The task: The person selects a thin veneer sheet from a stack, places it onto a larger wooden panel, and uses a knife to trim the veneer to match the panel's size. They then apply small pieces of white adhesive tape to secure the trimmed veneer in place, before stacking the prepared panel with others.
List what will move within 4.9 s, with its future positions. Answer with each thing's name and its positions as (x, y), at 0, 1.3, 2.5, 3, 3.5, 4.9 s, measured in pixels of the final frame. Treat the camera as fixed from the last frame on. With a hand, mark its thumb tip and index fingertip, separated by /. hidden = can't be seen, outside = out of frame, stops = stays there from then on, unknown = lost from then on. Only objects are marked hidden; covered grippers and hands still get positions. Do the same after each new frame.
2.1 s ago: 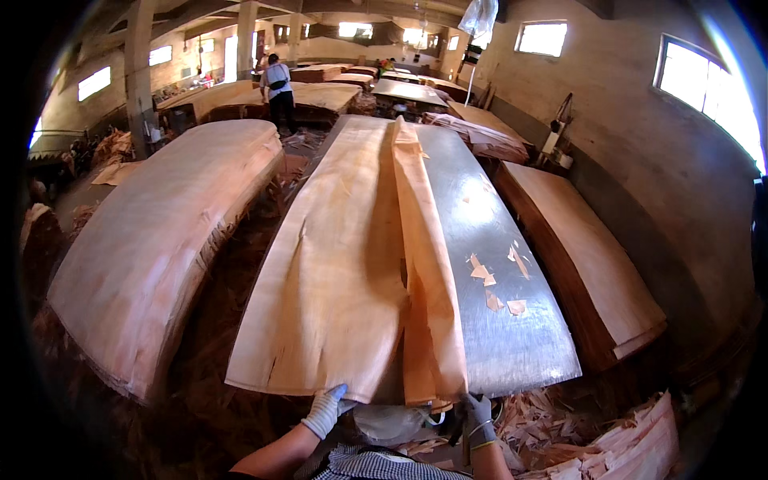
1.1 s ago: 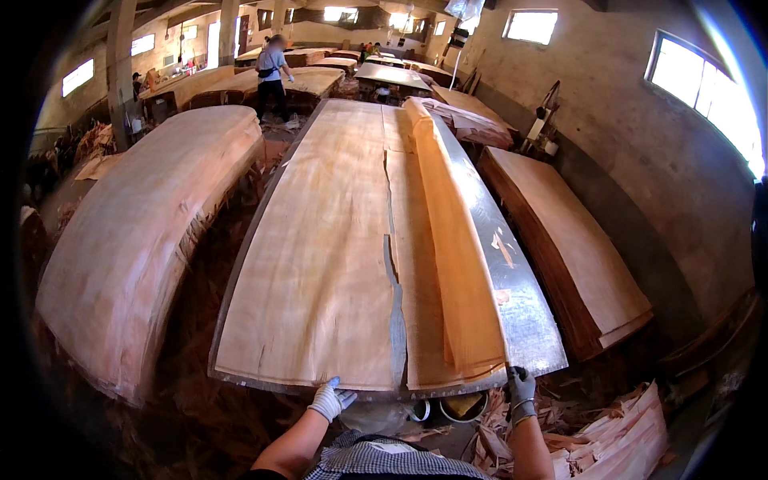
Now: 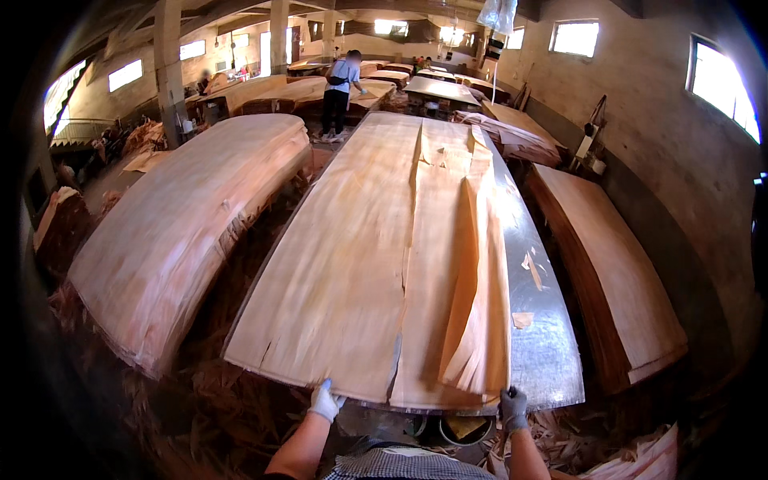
large thin veneer sheet: (384, 246) (383, 248) (384, 246) (394, 242) (400, 242) (428, 267)
long bamboo stick: hidden hidden hidden (508, 405) (530, 393) (543, 306)
left hand: (321, 381)/(324, 379) (309, 369)/(308, 368) (314, 372)/(311, 371) (320, 385)/(326, 394) (386, 393)/(382, 374) (407, 410)/(410, 385)
right hand: (497, 389)/(496, 397) (500, 389)/(499, 393) (506, 389)/(503, 393) (502, 417)/(502, 421) (531, 400)/(529, 407) (558, 431)/(556, 437)

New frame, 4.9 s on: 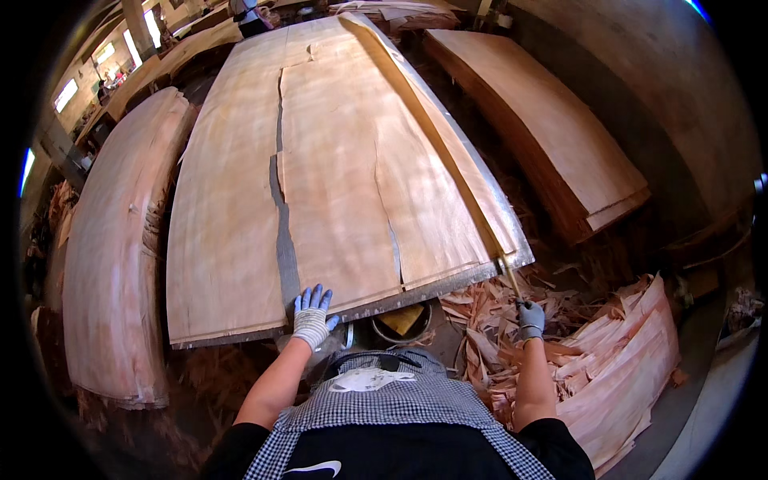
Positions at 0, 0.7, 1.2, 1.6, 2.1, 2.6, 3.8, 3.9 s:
long bamboo stick: (450, 162) (415, 153) (408, 177) (406, 181) (396, 177) (382, 149) (293, 165) (290, 165)
left hand: (335, 321)/(327, 294) (330, 321)/(324, 294) (331, 336)/(324, 301) (326, 337)/(318, 304) (332, 332)/(322, 304) (317, 327)/(301, 305) (299, 330)/(284, 310) (301, 331)/(286, 310)
right hand: (516, 300)/(518, 307) (470, 304)/(469, 311) (445, 327)/(443, 338) (447, 338)/(445, 348) (447, 337)/(442, 340) (438, 304)/(435, 313) (355, 287)/(352, 292) (351, 285)/(348, 291)

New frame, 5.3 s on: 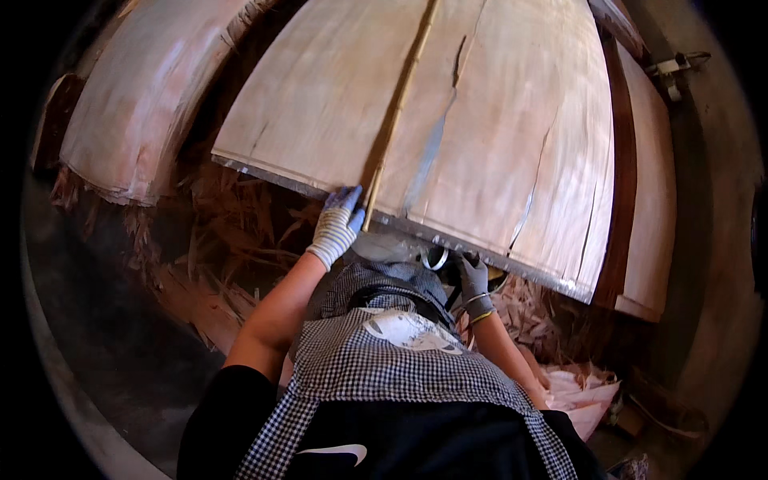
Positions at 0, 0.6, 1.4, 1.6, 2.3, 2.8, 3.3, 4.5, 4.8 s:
white tape strip: hidden hidden (464, 302) (484, 315) hidden hidden (455, 300) (434, 276) (449, 228)
left hand: (361, 213)/(359, 189) (423, 278)/(430, 260) (458, 311)/(456, 305) (481, 322)/(479, 315) (454, 291)/(471, 269) (452, 285)/(461, 270) (445, 298)/(444, 288) (453, 129)/(460, 105) (464, 106)/(469, 83)
right hand: (456, 254)/(452, 254) (426, 292)/(425, 288) (456, 321)/(456, 311) (480, 329)/(481, 318) (475, 276)/(476, 279) (544, 402)/(542, 407) (458, 289)/(462, 286) (459, 233)/(457, 230) (477, 222)/(475, 223)

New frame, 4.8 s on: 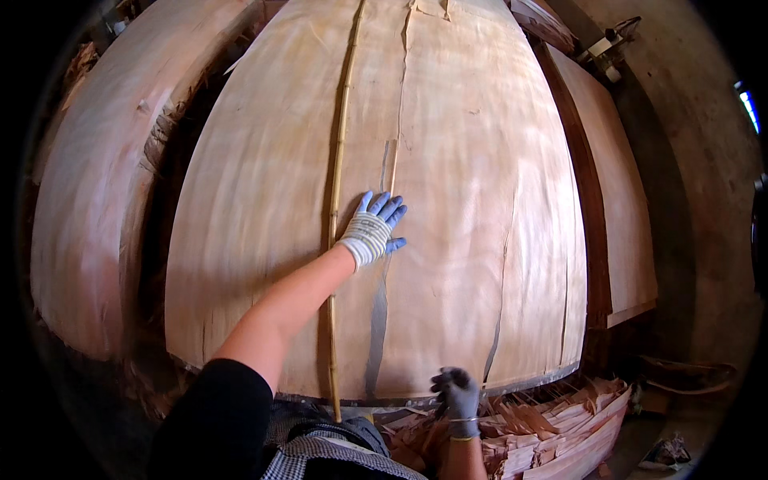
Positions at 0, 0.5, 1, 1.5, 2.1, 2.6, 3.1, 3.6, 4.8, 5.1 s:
white tape strip: (417, 391) (419, 311) (414, 264) (410, 263) (419, 237) (418, 307) (346, 450) hidden (186, 193) (207, 156)
left hand: (403, 239)/(403, 205) (395, 238)/(391, 211) (394, 240)/(390, 215) (387, 179)/(385, 160) (397, 171)/(399, 151) (388, 139)/(385, 132) (202, 324)/(201, 303) (170, 347)/(174, 333) (164, 107)/(172, 104) (224, 58)/(235, 55)
right hand: (445, 372)/(443, 370) (431, 202)/(431, 210) (395, 165)/(398, 169) (393, 165)/(401, 173) (413, 155)/(418, 158) (415, 375)/(414, 364) (333, 473)/(334, 466) (231, 446)/(235, 439) (225, 135)/(228, 138) (269, 96)/(271, 99)

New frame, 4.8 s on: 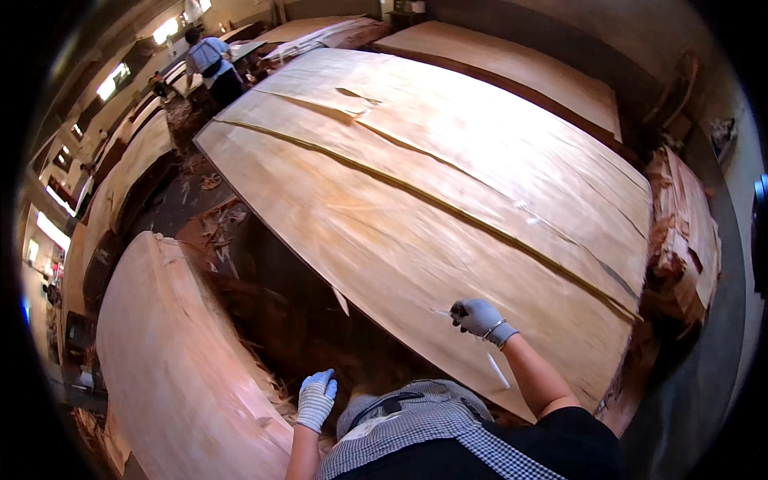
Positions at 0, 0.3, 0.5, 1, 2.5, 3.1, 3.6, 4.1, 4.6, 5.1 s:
white tape strip: (494, 366) (469, 339) (451, 321) (435, 305) (391, 177) (394, 166) (395, 188) (378, 176) (389, 166) (432, 204)
small dark knife: hidden hidden hidden hidden hidden (400, 165) (397, 157) (395, 150) (390, 174) (442, 208)
left hand: (336, 384)/(333, 374) (308, 298)/(308, 286) (303, 220)/(305, 208) (333, 123)/(332, 109) (381, 145)/(387, 137) (377, 148)/(385, 139) (388, 158)/(398, 149) (374, 148)/(381, 139) (369, 151)/(377, 143) (418, 167)/(428, 156)
right hand: (456, 317)/(454, 317) (412, 271)/(413, 271) (410, 282)/(413, 281) (406, 293)/(411, 292) (393, 177)/(395, 176) (398, 147)/(401, 148) (405, 165)/(410, 167) (385, 151)/(390, 156) (392, 157)/(395, 160) (455, 181)/(454, 187)

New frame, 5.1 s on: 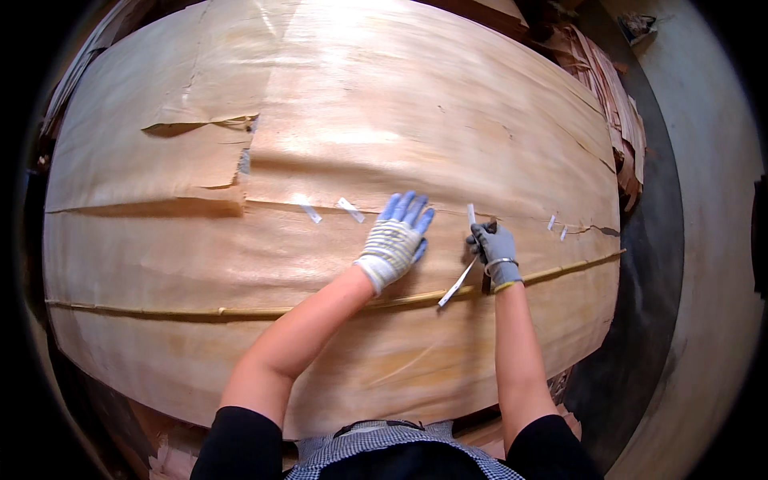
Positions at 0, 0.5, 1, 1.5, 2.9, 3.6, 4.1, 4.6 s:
white tape strip: (462, 276) (487, 273) (467, 368) (477, 428) hidden hidden hidden (638, 231)
small dark knife: (486, 282) (508, 222) (486, 399) hidden hidden hidden hidden hidden
left hand: (424, 240)/(431, 211) (464, 230)/(466, 210) (387, 389)/(392, 368) (383, 385)/(388, 364) (662, 419)/(664, 416) (684, 360)/(685, 355) (700, 311)/(700, 304) (661, 226)/(663, 217)
right hand: (474, 226)/(473, 233) (493, 226)/(493, 230) (482, 364)/(481, 363) (487, 415)/(484, 415) (565, 425)/(561, 424) (630, 338)/(629, 338) (633, 305)/(631, 306) (639, 232)/(638, 234)

